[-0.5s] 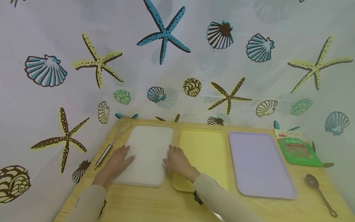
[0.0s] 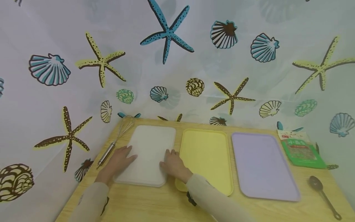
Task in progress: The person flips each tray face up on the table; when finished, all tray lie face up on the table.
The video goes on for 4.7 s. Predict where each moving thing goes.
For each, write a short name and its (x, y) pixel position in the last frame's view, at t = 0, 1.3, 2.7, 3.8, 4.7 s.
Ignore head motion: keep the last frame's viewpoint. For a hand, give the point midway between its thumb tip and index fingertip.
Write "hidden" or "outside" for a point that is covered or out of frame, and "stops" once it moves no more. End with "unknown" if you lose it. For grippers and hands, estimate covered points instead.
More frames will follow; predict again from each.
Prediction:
white plastic tray: (147, 154) (148, 154) (149, 152) (153, 146) (154, 145)
left hand: (129, 146) (130, 146) (131, 149) (136, 165) (140, 163)
right hand: (157, 152) (160, 151) (160, 134) (159, 126) (153, 121)

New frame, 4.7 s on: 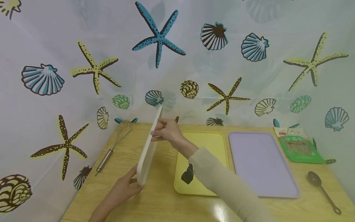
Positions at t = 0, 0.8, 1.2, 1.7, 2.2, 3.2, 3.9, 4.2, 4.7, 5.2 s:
white plastic tray: (149, 148) (149, 151) (147, 151) (146, 149) (143, 148) (140, 153) (139, 157) (139, 157) (140, 158) (142, 157)
left hand: (137, 167) (137, 153) (133, 151) (126, 150) (119, 150) (109, 150) (112, 142) (113, 141) (114, 145) (116, 146)
right hand: (148, 124) (144, 123) (142, 123) (156, 142) (159, 154) (157, 158) (157, 157) (157, 158) (159, 155) (161, 153)

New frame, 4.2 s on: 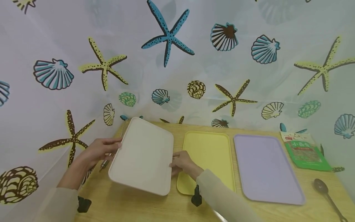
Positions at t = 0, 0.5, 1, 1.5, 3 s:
left hand: (118, 138) (120, 142) (121, 143) stops
right hand: (162, 156) (164, 154) (165, 152) (165, 151) (167, 149)

